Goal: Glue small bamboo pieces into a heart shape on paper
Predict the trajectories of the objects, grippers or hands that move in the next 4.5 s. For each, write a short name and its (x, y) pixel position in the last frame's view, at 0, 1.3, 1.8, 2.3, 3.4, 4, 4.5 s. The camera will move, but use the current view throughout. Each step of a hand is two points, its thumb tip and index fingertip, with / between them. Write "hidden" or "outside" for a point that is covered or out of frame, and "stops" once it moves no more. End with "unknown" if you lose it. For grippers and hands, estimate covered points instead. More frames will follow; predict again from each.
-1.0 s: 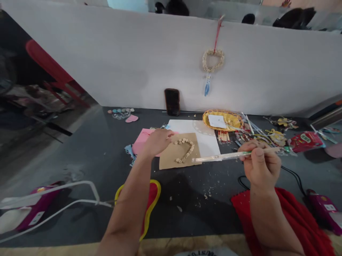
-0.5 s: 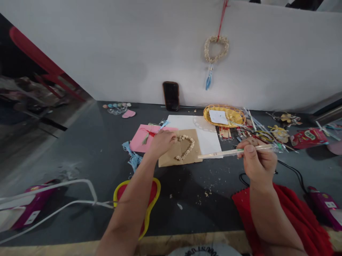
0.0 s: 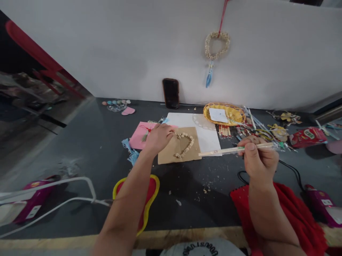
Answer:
pair of bamboo chopsticks: (236, 149) (231, 150) (230, 151) (231, 150) (228, 151) (226, 151) (225, 151)
clear plastic chopstick wrapper: (240, 149) (235, 149) (234, 150) (235, 149) (232, 150) (231, 150) (228, 150)
left hand: (173, 133)/(174, 134) (173, 152)/(176, 152) (175, 138)/(177, 137) unknown
right hand: (247, 143)/(240, 151) (235, 145)/(230, 149) (235, 146)/(229, 149) (235, 146)/(229, 148) (231, 147)/(227, 151) (228, 148)/(226, 152) (226, 148)/(223, 151)

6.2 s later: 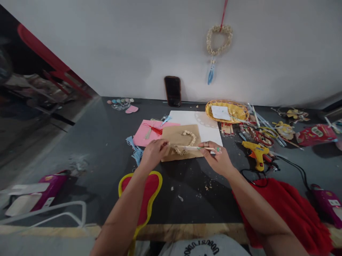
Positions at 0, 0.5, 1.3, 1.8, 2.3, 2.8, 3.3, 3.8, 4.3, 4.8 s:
pair of bamboo chopsticks: (192, 148) (194, 147) (198, 144) (196, 144) (194, 146) (197, 144) (198, 144) (232, 131) (242, 130) (243, 131)
clear plastic chopstick wrapper: (196, 148) (198, 147) (202, 144) (200, 144) (198, 146) (200, 144) (202, 144) (235, 132) (246, 131) (246, 132)
left hand: (167, 146)/(169, 144) (170, 146)/(173, 145) (170, 147)/(174, 146) (168, 148)/(171, 145) (170, 150)/(172, 150) (168, 148)/(172, 142) (170, 147)/(173, 143) (157, 155)/(158, 146) (160, 151)/(163, 142) (159, 145)/(162, 136)
right hand: (202, 150)/(198, 148) (204, 147)/(200, 145) (210, 143)/(206, 144) (209, 144)/(205, 143) (206, 146)/(202, 145) (207, 145)/(203, 144) (210, 143)/(206, 142) (240, 132)/(235, 129) (255, 132)/(247, 130) (253, 132)/(246, 129)

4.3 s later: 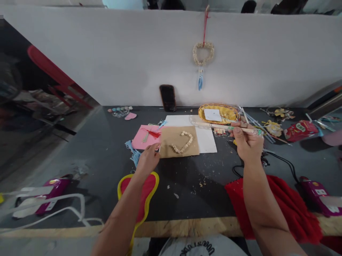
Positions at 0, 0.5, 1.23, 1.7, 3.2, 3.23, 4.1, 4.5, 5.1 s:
pair of bamboo chopsticks: (226, 127) (226, 128) (228, 129) (249, 149) (231, 170) (231, 170) (226, 168) stops
clear plastic chopstick wrapper: (229, 128) (229, 129) (232, 129) (253, 149) (231, 170) (231, 170) (226, 168) stops
left hand: (156, 153)/(160, 144) (156, 147)/(159, 139) (155, 147)/(155, 138) (167, 189)/(171, 179) (212, 184)/(217, 178) (212, 184)/(218, 178) (164, 146)/(169, 140) (165, 150)/(173, 142) (166, 149)/(173, 142)
right hand: (235, 128)/(230, 127) (234, 128)/(229, 127) (240, 128)/(232, 127) (277, 144)/(255, 144) (232, 167)/(228, 168) (232, 167)/(228, 168) (233, 162)/(229, 164) stops

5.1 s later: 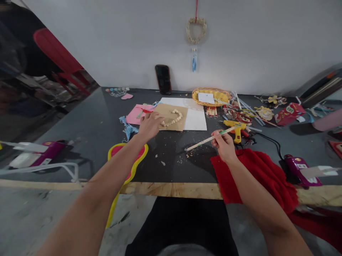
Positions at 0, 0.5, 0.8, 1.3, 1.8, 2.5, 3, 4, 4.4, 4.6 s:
pair of bamboo chopsticks: (210, 139) (210, 139) (210, 140) (211, 140) (201, 119) (194, 118) (194, 119) (202, 117) (210, 138) (210, 139)
clear plastic chopstick wrapper: (210, 139) (210, 139) (210, 140) (211, 140) (199, 115) (191, 116) (192, 116) (202, 115) (210, 138) (210, 139)
left hand: (156, 124)/(164, 120) (150, 126)/(153, 113) (150, 132)/(154, 119) (158, 135)/(161, 126) (162, 137)/(162, 133) (160, 138)/(161, 134) (160, 138)/(161, 134) (160, 136)/(161, 132) (170, 138)/(175, 133) (182, 139)/(189, 133)
right hand: (215, 131)/(213, 136) (215, 132)/(213, 136) (214, 132)/(212, 136) (220, 129)/(216, 137) (190, 113)/(190, 113) (184, 113)/(182, 112) (183, 114)/(182, 112) (192, 104)/(190, 113) (217, 118)/(208, 134) (220, 124)/(209, 136)

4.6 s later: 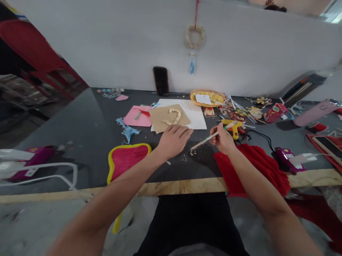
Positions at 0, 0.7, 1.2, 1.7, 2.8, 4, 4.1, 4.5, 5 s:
pair of bamboo chopsticks: (213, 136) (213, 137) (205, 131) (204, 133) (206, 137) (204, 138) (204, 136) (211, 132) (230, 126)
clear plastic chopstick wrapper: (213, 136) (207, 139) (202, 131) (201, 133) (198, 138) (201, 139) (199, 137) (195, 137) (195, 139)
left hand: (187, 137)/(192, 131) (200, 147)/(201, 142) (186, 133)/(189, 133) (189, 136)/(190, 138) (191, 138)/(192, 142) (195, 141)/(191, 145) (193, 140)/(190, 143) (191, 139)/(189, 143) (191, 138)/(191, 139)
right hand: (222, 121)/(211, 133) (214, 130)/(209, 137) (217, 128)/(217, 128) (216, 128)/(215, 129) (206, 135)/(205, 136) (211, 134)/(204, 136) (215, 130)/(207, 133) (220, 127)/(213, 129) (235, 118)/(230, 126)

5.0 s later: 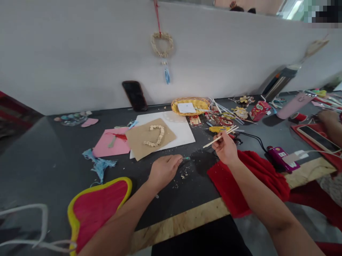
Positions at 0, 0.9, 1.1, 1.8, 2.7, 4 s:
clear plastic chopstick wrapper: (185, 159) (196, 147) (197, 136) (197, 140) (198, 124) (214, 108)
left hand: (179, 160)/(181, 159) (178, 160)/(185, 154) (178, 161)/(186, 158) (182, 163)/(188, 157) (184, 124)/(183, 126) unknown
right hand: (223, 129)/(220, 138) (207, 142)/(206, 144) (215, 135)/(215, 136) (213, 136)/(213, 140) (214, 136)/(209, 137) (215, 132)/(209, 142)

